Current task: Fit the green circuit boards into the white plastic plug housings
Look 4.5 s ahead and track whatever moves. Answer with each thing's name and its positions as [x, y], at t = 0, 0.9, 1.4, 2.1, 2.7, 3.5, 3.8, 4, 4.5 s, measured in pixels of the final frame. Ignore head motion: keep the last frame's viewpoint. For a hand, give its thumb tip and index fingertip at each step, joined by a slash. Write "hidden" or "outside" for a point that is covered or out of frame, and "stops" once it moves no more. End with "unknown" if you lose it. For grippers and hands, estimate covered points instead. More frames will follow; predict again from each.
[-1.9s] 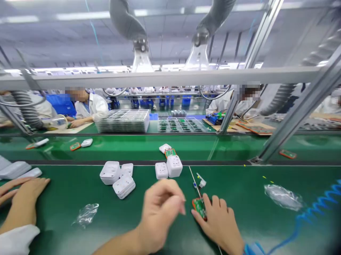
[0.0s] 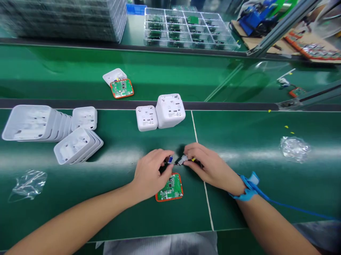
green circuit board with orange rim and wired parts: [170, 188] [173, 193] [173, 197] [164, 203] [159, 204] [163, 191] [162, 192] [161, 194] [161, 195]
left hand: [169, 163]/[173, 156] [171, 172]/[174, 168] [172, 172]/[174, 168] [177, 175]/[176, 169] [175, 175]/[172, 167] [171, 160]/[165, 153] [168, 160]/[166, 155] stops
right hand: [186, 163]/[187, 161] [192, 165]/[188, 160] [190, 172]/[181, 164] [190, 169]/[180, 170] [182, 170]/[182, 172] [179, 159]/[173, 156] [179, 160]/[173, 161] [178, 161]/[172, 162] [178, 162]/[170, 163]

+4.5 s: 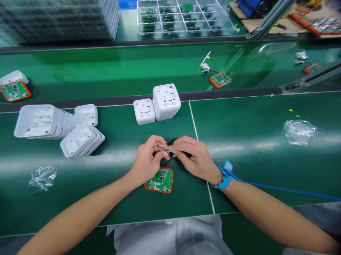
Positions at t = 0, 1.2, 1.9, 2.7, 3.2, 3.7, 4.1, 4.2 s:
green circuit board with orange rim and wired parts: [160, 181] [167, 180] [186, 179] [183, 161] [185, 158] [195, 152] [203, 147] [203, 147]
white plastic plug housing: [144, 110] [143, 112] [167, 165] [170, 151] stops
left hand: [166, 151]/[165, 146] [147, 122]/[146, 112] [164, 149]/[166, 157] [175, 158]/[170, 138] [179, 170]/[169, 143] [176, 166]/[168, 144] stops
right hand: [175, 150]/[168, 151] [179, 152]/[180, 138] [178, 160]/[174, 161] [174, 158]/[172, 151] [177, 152]/[174, 156] [177, 150]/[176, 158] stops

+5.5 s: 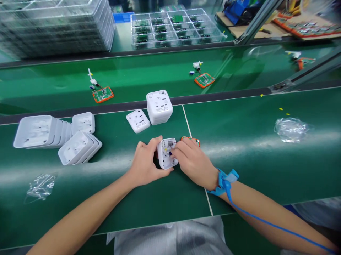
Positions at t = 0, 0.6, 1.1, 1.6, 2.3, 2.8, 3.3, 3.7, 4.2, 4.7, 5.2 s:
green circuit board with orange rim and wired parts: [196, 143] [197, 165] [203, 70] [188, 66] stops
white plastic plug housing: [167, 153] [178, 150] [200, 59] [189, 56] stops
green circuit board with orange rim and wired parts: [204, 80] [204, 80] [204, 80] [174, 67] [156, 186] [154, 190] [154, 191] [154, 192] [153, 195] [152, 202] [153, 191]
left hand: [171, 168]/[164, 139] [169, 163]/[167, 133] [163, 160]/[166, 136] [161, 157]/[169, 143] [161, 151]/[164, 154] [161, 160]/[166, 163] [159, 167]/[169, 163] [161, 162]/[169, 164] [160, 161]/[171, 166] [177, 182]/[176, 177] [165, 157]/[166, 153]
right hand: [174, 151]/[173, 157] [178, 153]/[179, 143] [203, 57]/[216, 56] [167, 84]/[177, 65] [174, 158]/[174, 149] [177, 172]/[175, 166] [175, 172]/[176, 169] [178, 169]/[175, 154] [187, 181]/[181, 178] [188, 192]/[183, 191] [176, 156]/[177, 153]

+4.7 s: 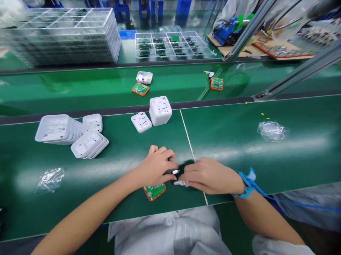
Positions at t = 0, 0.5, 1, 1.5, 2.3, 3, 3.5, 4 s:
green circuit board with orange rim and wired parts: [155, 191] [157, 178] [156, 177] [157, 177] [173, 174] [173, 161] [181, 153] [188, 144]
white plastic plug housing: [141, 122] [141, 122] [141, 122] [141, 122] [142, 121] [151, 150] [154, 154] [156, 151]
left hand: [177, 174]/[175, 171] [165, 152]/[167, 149] [163, 151]/[164, 152] [164, 152]/[164, 156] [145, 130]/[144, 120] [148, 136]/[149, 143] [158, 149]/[158, 147] [164, 167]/[161, 141]
right hand: [186, 181]/[182, 181] [175, 151]/[176, 148] [171, 146]/[168, 150] [172, 147]/[170, 151] [176, 147]/[182, 141] [169, 149]/[161, 148] [166, 147]/[161, 149] [162, 151]/[160, 153]

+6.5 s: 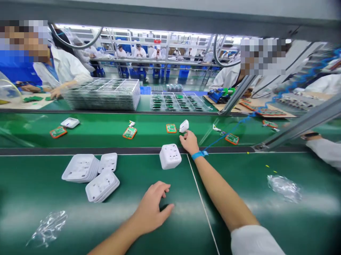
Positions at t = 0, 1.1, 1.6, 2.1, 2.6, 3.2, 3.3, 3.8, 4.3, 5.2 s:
green circuit board with orange rim and wired parts: [232, 139] [210, 136] [182, 215] [172, 240] [171, 237] [169, 230] [170, 231] [171, 231] [170, 219] [172, 218]
left hand: [169, 202]/[171, 186] [170, 203]/[174, 196] [171, 198]/[174, 194] [176, 205]/[178, 203] [171, 199]/[170, 187] [177, 209]/[176, 205] [177, 211]/[176, 206] [175, 200]/[173, 202] [169, 191]/[167, 182] [171, 195]/[171, 193]
right hand: [181, 133]/[182, 132] [203, 139]/[214, 131] [185, 197]/[189, 197] [188, 196]/[185, 199] [181, 210]/[176, 199] [174, 201]/[178, 186] [173, 201]/[179, 181] [176, 189]/[178, 182] [177, 189]/[180, 188] [179, 190]/[176, 196]

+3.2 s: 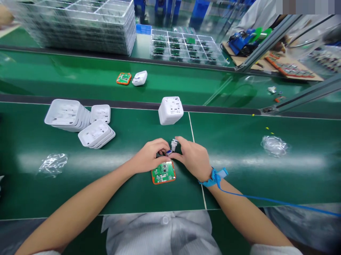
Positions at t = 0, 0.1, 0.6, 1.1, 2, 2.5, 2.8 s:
green circuit board with orange rim and wired parts: [163, 172] [164, 173] [165, 173] [165, 164] [166, 164] stops
left hand: [171, 158]/[171, 155] [171, 160]/[170, 156] [170, 151]/[168, 153] [165, 144]/[164, 136] [167, 147]/[167, 145] [168, 148]/[170, 151] [169, 149]/[171, 153]
right hand: [169, 152]/[174, 141] [168, 152]/[175, 137] [172, 143]/[174, 138] [173, 143]/[176, 143] [176, 143]/[171, 148] stops

